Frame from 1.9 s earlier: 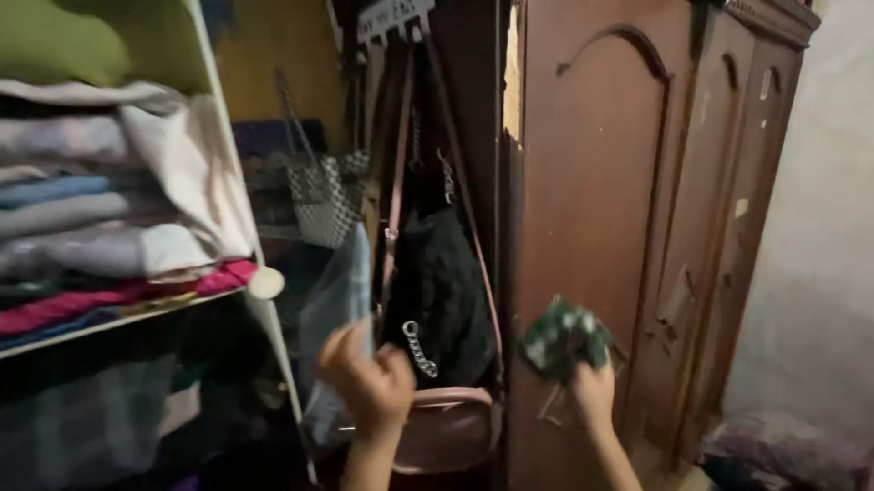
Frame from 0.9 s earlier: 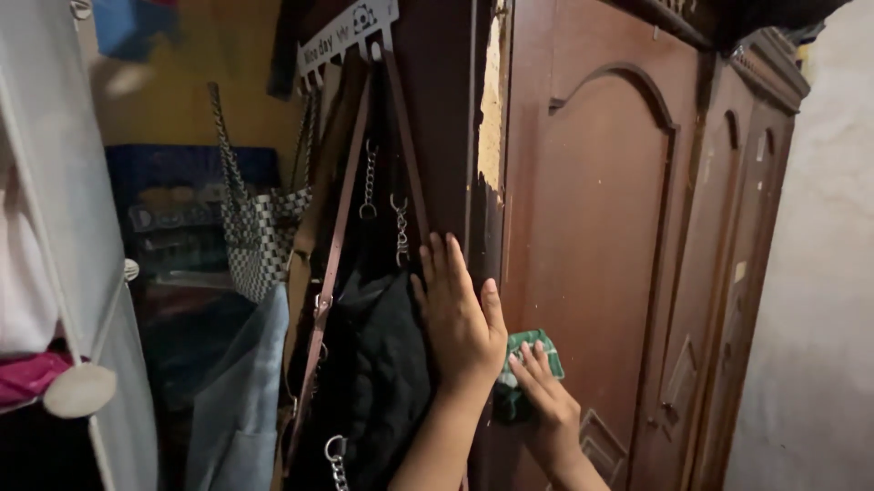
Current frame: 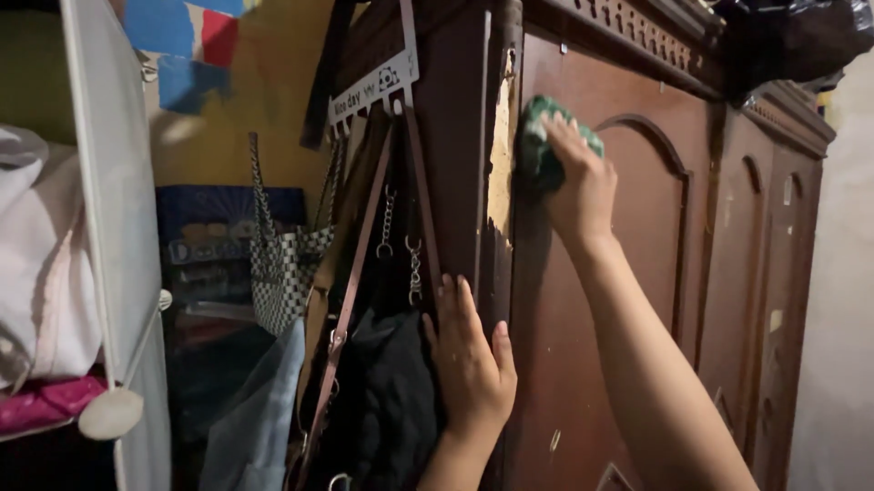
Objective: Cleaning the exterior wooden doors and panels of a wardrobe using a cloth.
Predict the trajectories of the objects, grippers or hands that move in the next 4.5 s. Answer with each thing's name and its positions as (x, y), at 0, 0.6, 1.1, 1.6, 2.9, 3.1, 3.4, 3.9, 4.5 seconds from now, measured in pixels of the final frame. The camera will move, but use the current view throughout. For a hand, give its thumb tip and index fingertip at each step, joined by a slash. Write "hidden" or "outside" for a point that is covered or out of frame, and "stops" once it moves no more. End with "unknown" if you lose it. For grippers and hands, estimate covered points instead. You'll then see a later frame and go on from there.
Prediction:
green plaid cloth: (550, 139) (547, 91) (587, 48) (570, 37) (638, 33) outside outside outside (724, 76)
left hand: (501, 322)/(458, 279) (528, 158)/(479, 114) (519, 166)/(466, 121) (498, 176)/(479, 118) (546, 165)/(503, 92) (547, 162)/(507, 90) (558, 161)/(511, 94) (598, 110)/(603, 12) (627, 104)/outside
right hand: (555, 153)/(544, 114) (552, 106)/(534, 56) (588, 43)/(601, 16) (591, 51)/(578, 27) (638, 53)/outside outside (600, 11)/outside outside (736, 65)/(722, 56)

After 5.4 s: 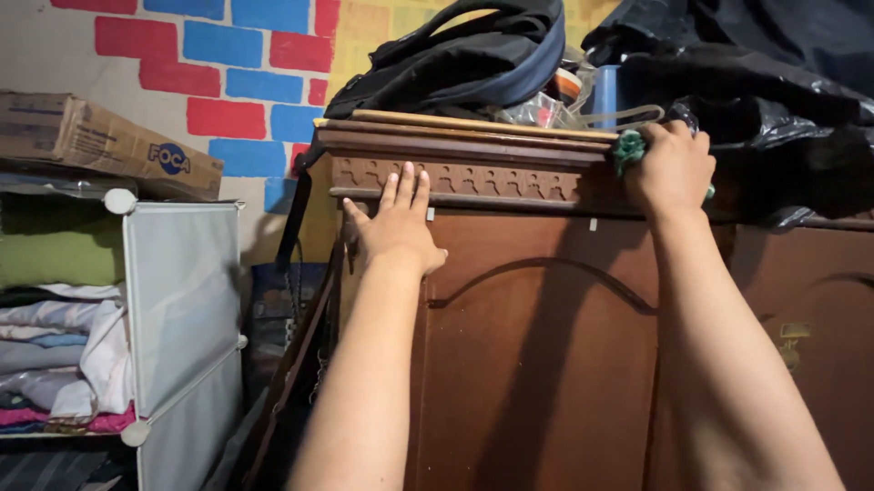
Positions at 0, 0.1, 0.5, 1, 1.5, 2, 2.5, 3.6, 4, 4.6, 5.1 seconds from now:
green plaid cloth: (636, 154) (591, 145) (462, 145) (626, 180) (550, 193) (565, 199) (592, 174) (720, 249) (572, 194) (723, 239) (702, 245)
left hand: (441, 257)/(422, 170) (440, 256)/(422, 169) (432, 257)/(427, 177) (430, 256)/(426, 169) (428, 256)/(430, 167) (420, 253)/(425, 166) (421, 254)/(425, 168) (429, 251)/(431, 166) (430, 245)/(433, 161) (421, 234)/(434, 162) (442, 253)/(442, 162)
right hand: (647, 156)/(640, 127) (603, 155)/(593, 120) (472, 157)/(451, 129) (634, 185)/(645, 167) (553, 215)/(522, 194) (570, 216)/(570, 190) (589, 192)/(585, 154) (666, 222)/(658, 219) (596, 206)/(573, 182) (728, 247)/(730, 207) (701, 259)/(699, 222)

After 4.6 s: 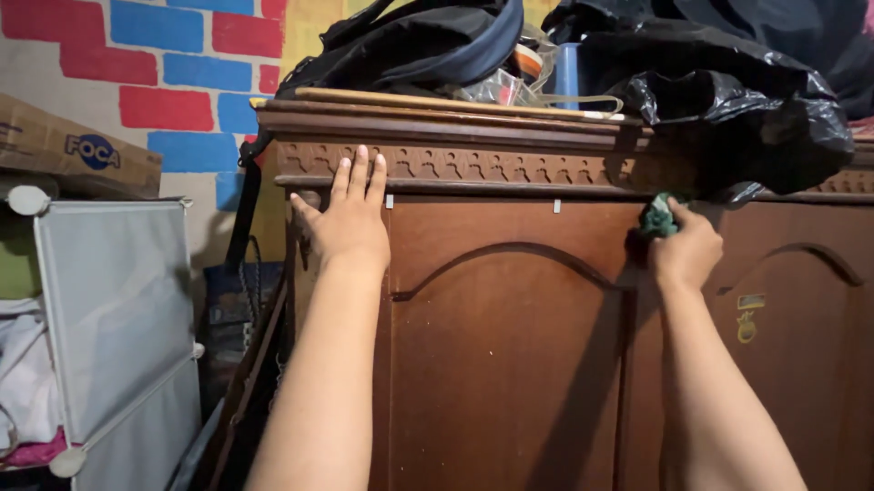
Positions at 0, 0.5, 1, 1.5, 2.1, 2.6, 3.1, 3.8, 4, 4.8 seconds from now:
green plaid cloth: (658, 218) (639, 225) (588, 245) (602, 244) (529, 265) (475, 281) (414, 394) (388, 460) outside (397, 413)
left hand: (369, 228)/(378, 154) (391, 247)/(385, 153) (390, 248)/(382, 153) (393, 365)/(378, 281) (389, 373)/(374, 282) (383, 372)/(367, 284) (351, 333)/(368, 280) (346, 339)/(363, 281) stops
right hand: (662, 225)/(662, 188) (640, 238)/(636, 204) (578, 269)/(577, 237) (602, 255)/(605, 229) (531, 276)/(507, 257) (465, 295)/(473, 259) (424, 406)/(399, 386) (391, 489)/(394, 436) outside (402, 427)/(394, 400)

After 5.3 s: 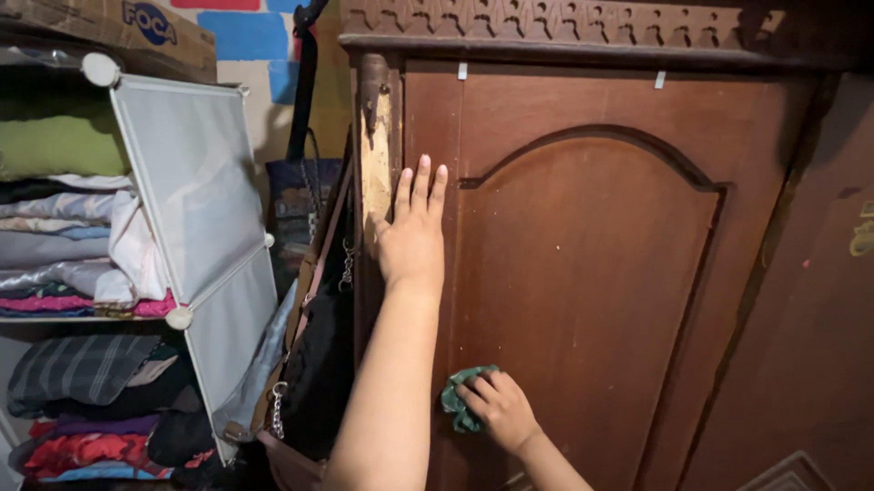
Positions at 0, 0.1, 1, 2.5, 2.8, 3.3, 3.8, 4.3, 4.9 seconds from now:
green plaid cloth: (466, 396) (465, 385) (488, 208) (721, 240) (694, 319) (678, 387) (534, 234) (690, 222) (474, 296)
left hand: (419, 223)/(440, 165) (419, 225)/(442, 165) (426, 218)/(445, 164) (454, 232)/(457, 170) (459, 230)/(463, 170) (523, 287)/(555, 228) (525, 330)/(508, 263) (460, 330)/(456, 225) (452, 317)/(458, 231)
right hand: (476, 403)/(458, 386) (475, 392)/(457, 373) (502, 210)/(492, 187) (708, 265)/(752, 245) (680, 343)/(718, 322) (678, 410)/(695, 376) (543, 239)/(538, 203) (674, 229)/(710, 213) (482, 302)/(486, 279)

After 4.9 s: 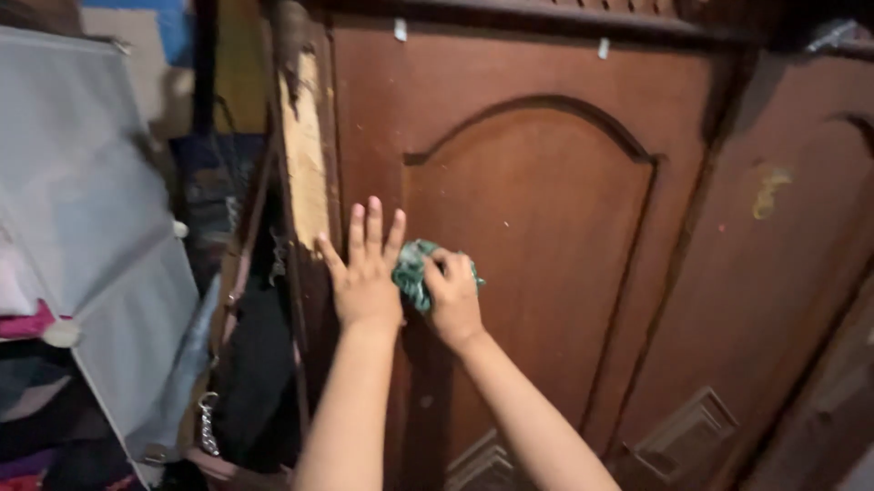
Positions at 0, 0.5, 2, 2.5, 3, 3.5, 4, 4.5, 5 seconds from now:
green plaid cloth: (421, 276) (609, 264) (435, 345) (477, 402) (587, 350) (566, 444) (511, 435) (519, 446) (544, 465)
left hand: (400, 300)/(397, 208) (383, 284)/(401, 212) (380, 282)/(398, 207) (400, 332)/(404, 237) (383, 373)/(409, 314) (386, 367)/(419, 309) (390, 370)/(418, 311) (392, 364)/(418, 312) (400, 374)/(413, 319)
right hand: (430, 281)/(432, 257) (597, 276)/(625, 262) (440, 347)/(437, 320) (482, 402)/(464, 394) (570, 364)/(602, 347) (555, 451)/(570, 443) (513, 459)/(507, 420) (519, 461)/(520, 426) (551, 481)/(549, 447)

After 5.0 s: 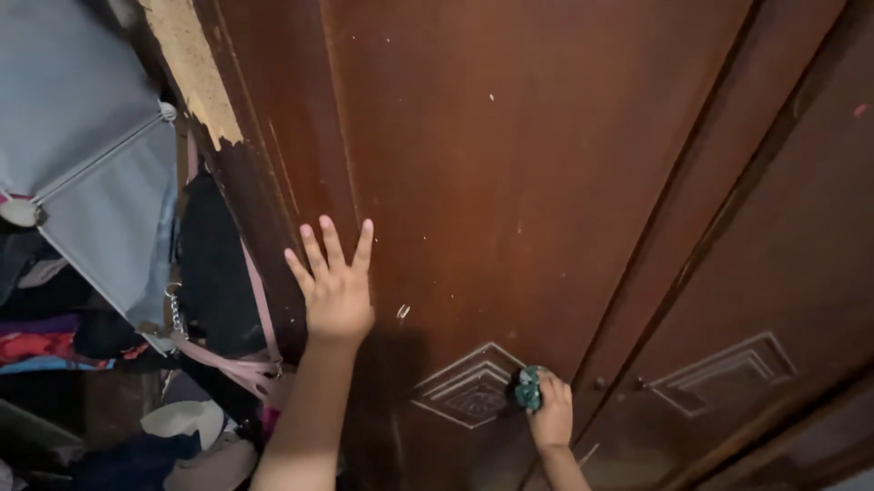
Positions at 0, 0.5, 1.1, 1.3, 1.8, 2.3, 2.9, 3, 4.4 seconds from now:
green plaid cloth: (530, 387) (557, 392) (587, 484) outside outside outside (598, 476) (598, 415) (422, 426)
left hand: (354, 278)/(367, 218) (439, 440)/(406, 379) (554, 488)/(541, 488) outside/(554, 481) outside outside outside/(488, 479) outside/(472, 479) (410, 477)/(406, 462)
right hand: (534, 403)/(539, 371) (561, 402)/(566, 372) (618, 468)/(588, 458) (625, 481)/(604, 467) outside/(634, 475) outside (604, 485)/(609, 467) (592, 445)/(591, 422) (417, 434)/(416, 424)

